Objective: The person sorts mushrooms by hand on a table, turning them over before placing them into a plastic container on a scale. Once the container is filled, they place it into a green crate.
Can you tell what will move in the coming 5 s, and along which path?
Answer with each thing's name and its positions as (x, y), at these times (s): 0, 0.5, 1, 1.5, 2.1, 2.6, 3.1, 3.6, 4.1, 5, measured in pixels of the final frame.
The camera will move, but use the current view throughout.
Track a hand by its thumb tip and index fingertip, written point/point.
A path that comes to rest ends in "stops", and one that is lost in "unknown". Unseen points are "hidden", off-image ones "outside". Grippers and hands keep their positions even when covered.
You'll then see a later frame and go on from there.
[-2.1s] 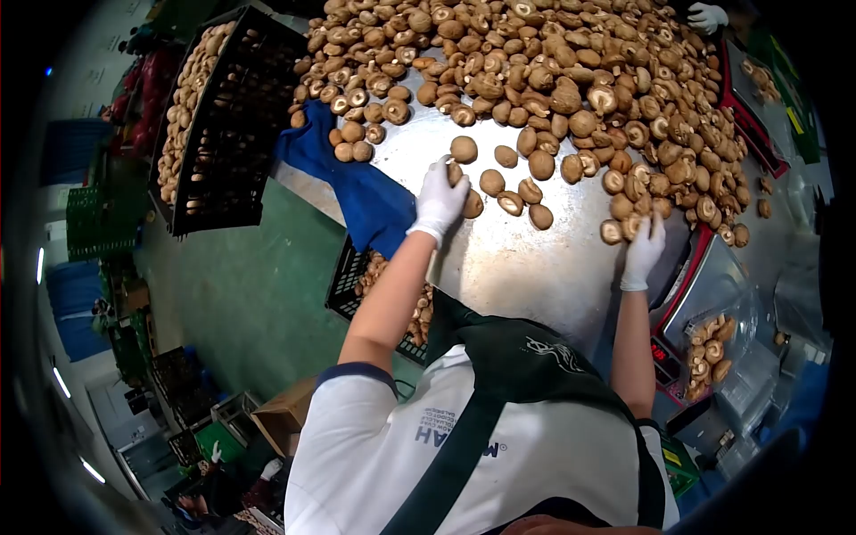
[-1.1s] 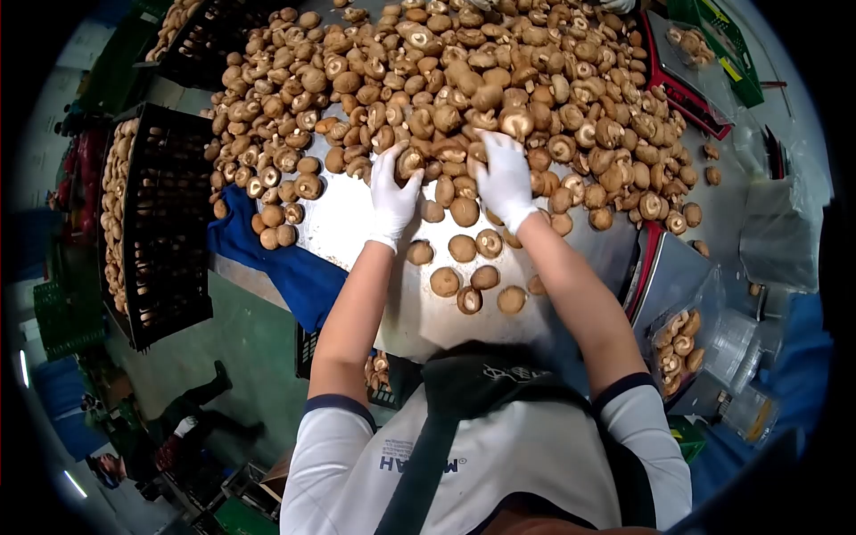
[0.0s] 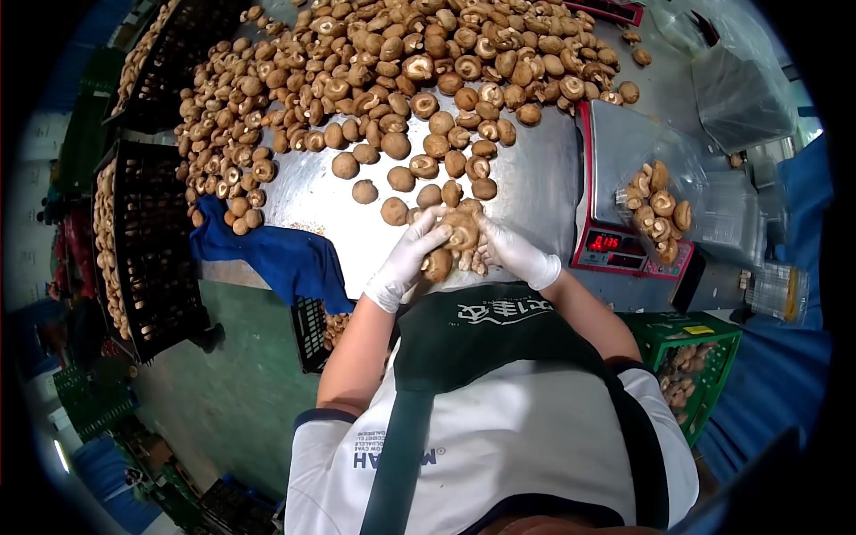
handful of brown mushrooms: (441, 254) (414, 265) (430, 266) (447, 262) (431, 253) (407, 257) (380, 261) (383, 269) (414, 282) (413, 260)
round brown mushroom: (461, 230) (418, 249) (434, 251) hidden hidden hidden hidden hidden hidden hidden
round brown mushroom: (484, 187) (467, 211) (470, 208) (449, 240) (440, 243) hidden hidden hidden hidden hidden
round brown mushroom: hidden hidden hidden hidden (468, 181) (479, 172) (443, 232) (455, 232) (440, 236) (450, 162)
left hand: (450, 228)/(456, 213) (400, 243)/(413, 228) (429, 250)/(433, 231) (432, 226)/(457, 228) (394, 229)/(436, 226) (320, 331)/(328, 333) (330, 252)/(365, 229) (340, 252)/(376, 238) (406, 280)/(416, 247) (402, 245)/(417, 227)
right hand: (477, 213)/(458, 250) (461, 224)/(463, 179) (478, 218)/(481, 176) (455, 237)/(446, 219) (475, 171)/(463, 173) (495, 160)/(474, 162) (456, 207)/(429, 219) (470, 207)/(442, 211) (452, 244)/(438, 189) (458, 155)/(448, 145)

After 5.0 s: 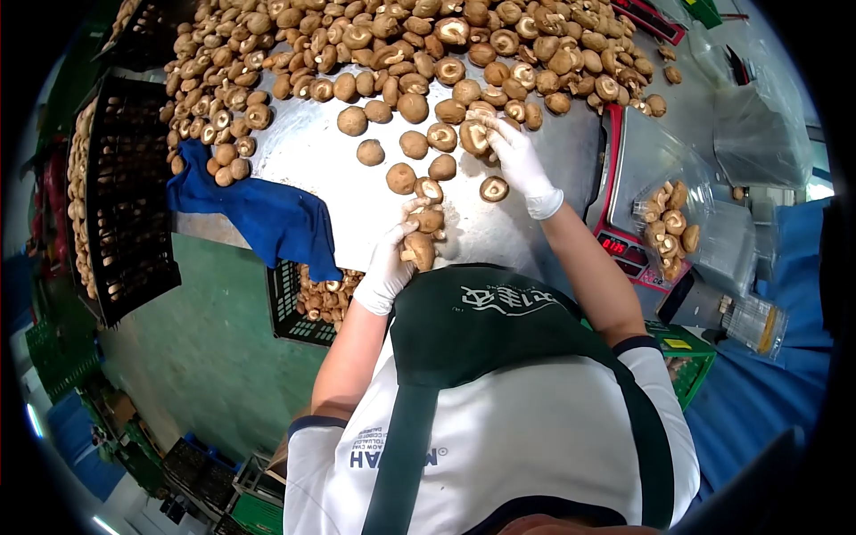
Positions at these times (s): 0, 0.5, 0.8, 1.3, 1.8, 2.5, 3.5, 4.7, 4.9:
handful of brown mushrooms: (421, 237) (448, 242) (441, 229) (439, 226) (461, 231) hidden hidden hidden hidden
round brown mushroom: hidden hidden (447, 129) (476, 175) (501, 216) hidden hidden hidden hidden
handful of brown mushrooms: hidden hidden hidden hidden hidden hidden (494, 208) (679, 256) (685, 251)
left hand: (413, 219)/(429, 201) (453, 219)/(460, 214) (450, 225)/(439, 212) (412, 197)/(449, 197) (431, 195)/(475, 210) (327, 260)/(323, 253) (501, 221)/(493, 182) (685, 201)/(695, 198) (671, 193)/(686, 192)
right hand: (488, 131)/(476, 118) (454, 163)/(450, 145) (452, 126)/(452, 107) (498, 170)/(477, 155) (484, 215)/(478, 193) (426, 123)/(425, 107) (527, 203)/(502, 189) (689, 275)/(703, 265) (696, 262)/(710, 252)

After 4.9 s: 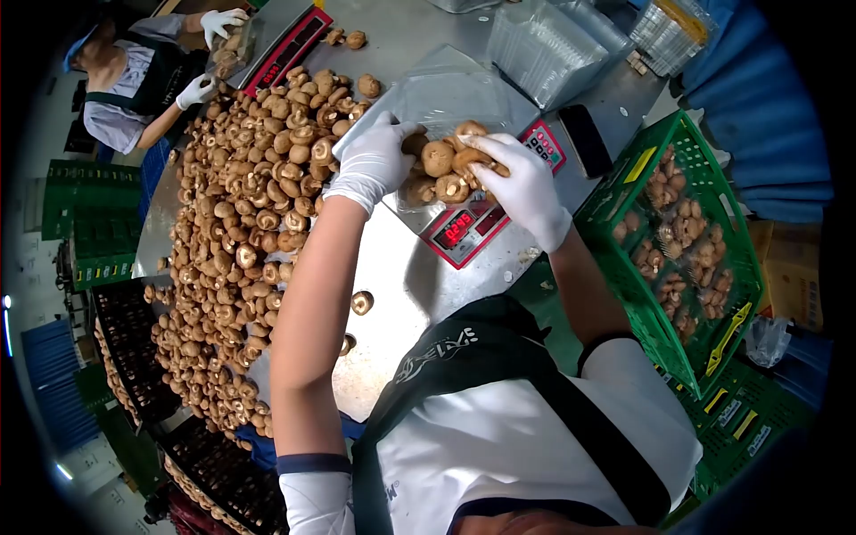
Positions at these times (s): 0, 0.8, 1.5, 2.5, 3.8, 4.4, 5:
clear plastic clamshell container: (451, 150) (451, 150) (451, 150) (451, 150) (426, 144) (429, 151) (424, 175)
round brown mushroom: hidden (372, 290) hidden (372, 369) (420, 274) (414, 279) (414, 279)
handful of brown mushrooms: (473, 162) (482, 131) (444, 167) (442, 159) (442, 159) hidden hidden
left hand: (405, 156)/(417, 128) (364, 301)/(360, 277) (400, 446)/(403, 447) (350, 378)/(361, 352) (419, 285)/(380, 248) (371, 194)/(380, 195) (394, 238)/(387, 235)
right hand: (475, 166)/(472, 138) (473, 90)/(451, 84) (438, 174)/(427, 146) (531, 157)/(523, 137) (489, 84)/(485, 70) (490, 139)/(481, 122) (491, 185)/(484, 185)

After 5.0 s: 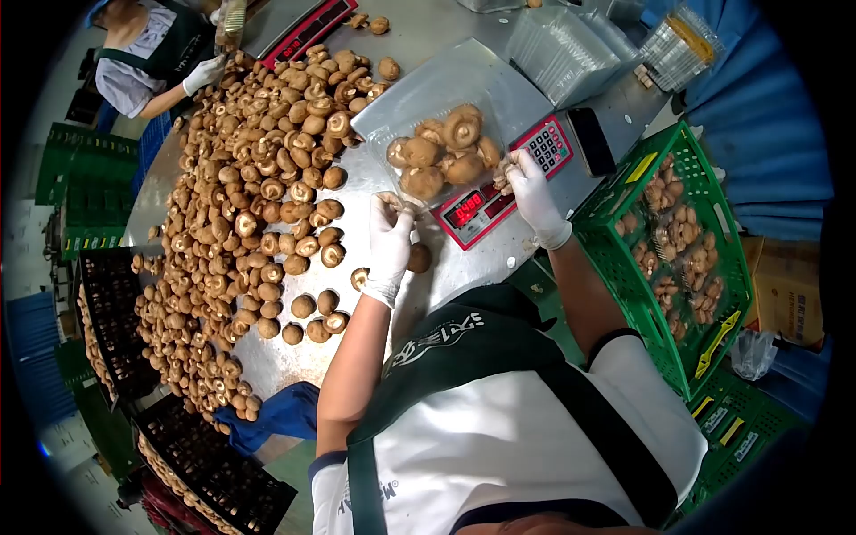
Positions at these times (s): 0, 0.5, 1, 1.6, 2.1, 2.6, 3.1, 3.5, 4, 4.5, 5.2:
clear plastic clamshell container: (440, 154) (436, 171) (461, 247) (445, 139) (443, 133) (443, 133) (527, 159) (640, 234) hidden hidden hidden
clear plastic clamshell container: hidden hidden hidden hidden hidden hidden hidden hidden hidden (584, 18) (456, 121)
round brown mushroom: (417, 258) (417, 258) (417, 258) (417, 258) (417, 258) (417, 258) (417, 258) (417, 258) (417, 258) (417, 258) (444, 150)
left hand: (409, 207)/(402, 204) (402, 235)/(395, 227) (384, 245)/(377, 239) (407, 210)/(409, 202) (320, 322)/(325, 314) (325, 233)/(316, 219) (512, 222)/(503, 160) (410, 282)/(403, 251) (344, 358)/(329, 344) (380, 297)/(369, 276) (453, 175)/(425, 138)
right hand: (506, 166)/(500, 166) (507, 191)/(506, 192) (521, 197)/(521, 190) (527, 154)/(515, 156) (568, 167)/(559, 166) (541, 178)/(534, 175) (554, 186)/(559, 167) (652, 232)/(656, 227) (565, 56)/(571, 41) (606, 24)/(601, 23) (489, 182)/(483, 176)

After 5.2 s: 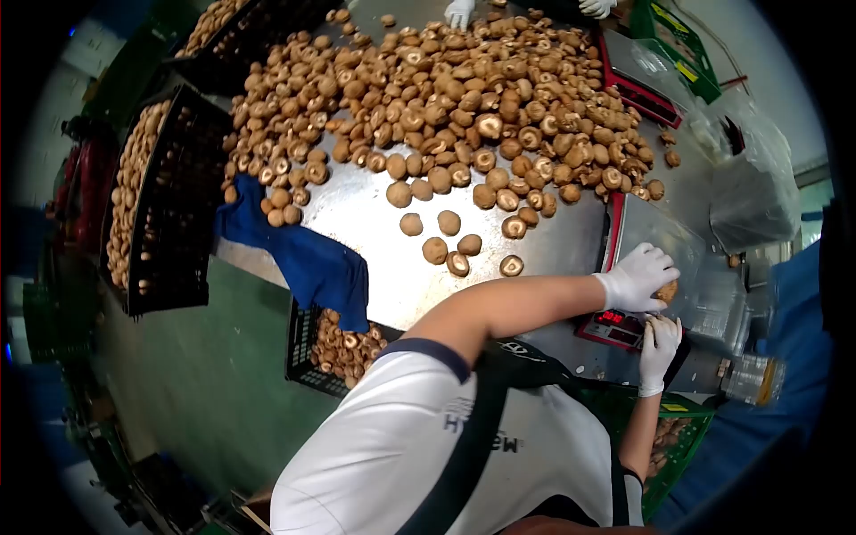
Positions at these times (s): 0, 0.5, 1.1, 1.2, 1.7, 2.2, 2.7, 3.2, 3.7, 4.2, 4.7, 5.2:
round brown mushroom: (665, 290) (657, 275) (648, 258) stops
round brown mushroom: hidden hidden (412, 202) (411, 207) (400, 240) (431, 224) (407, 223) (424, 215) (428, 222) stops
handful of brown mushrooms: hidden hidden hidden hidden hidden hidden hidden hidden hidden (462, 273) (489, 275) (472, 262)
left hand: (658, 308)/(673, 277) (383, 179)/(378, 165) (394, 190)/(403, 180) (391, 198)/(404, 187) (398, 235)/(394, 225) (434, 228)/(424, 207) (384, 211)/(404, 209) (418, 213)/(415, 199) (434, 232)/(430, 217) (463, 254)/(474, 251) (483, 243)/(501, 247) (463, 233)/(480, 231)
right hand: (649, 326)/(650, 320) (611, 222)/(614, 195) (470, 195)/(458, 173) (485, 213)/(473, 193) (449, 205)/(446, 187) (486, 204)/(484, 189) (432, 180)/(427, 168) (495, 211)/(488, 187) (555, 235)/(559, 218) (488, 182)/(486, 171) (508, 233)/(501, 223) (516, 170)/(515, 160)

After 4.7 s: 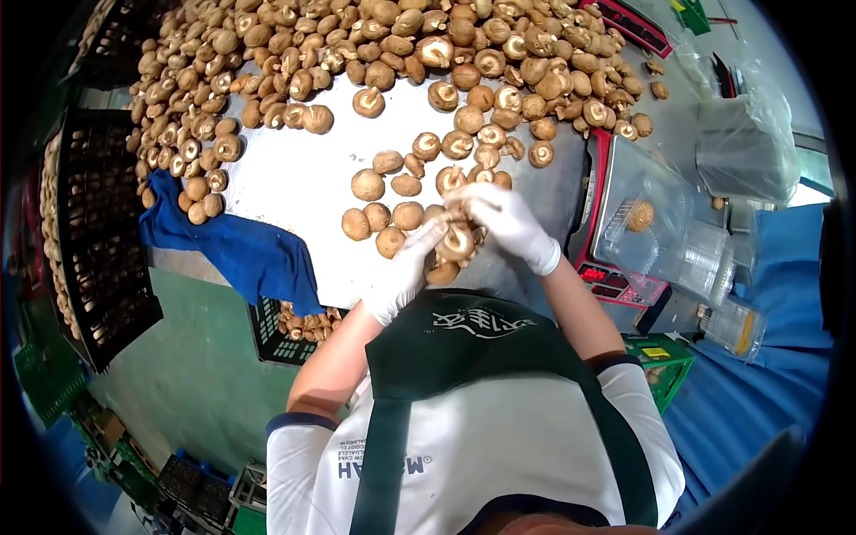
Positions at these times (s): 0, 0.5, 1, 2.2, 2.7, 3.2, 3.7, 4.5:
handful of brown mushrooms: (451, 250) (428, 236) (472, 247) (653, 251) stops
round brown mushroom: hidden hidden hidden (451, 184) (423, 235) (447, 234) (445, 265) hidden
round brown mushroom: hidden hidden hidden hidden (499, 143) (475, 191) (465, 238) (434, 224)
left hand: (440, 217)/(463, 216) (411, 207)/(435, 196) (470, 223)/(476, 205) (426, 173)/(455, 158) (398, 209)/(436, 214) (455, 202)/(461, 181) (452, 244)/(454, 227) (360, 219)/(353, 201)
right hand: (471, 198)/(461, 183) (476, 112)/(473, 96) (480, 274)/(486, 231) (506, 186)/(495, 162) (489, 153)/(495, 141) (488, 204)/(480, 182) (470, 255)/(468, 218) (450, 205)/(429, 188)

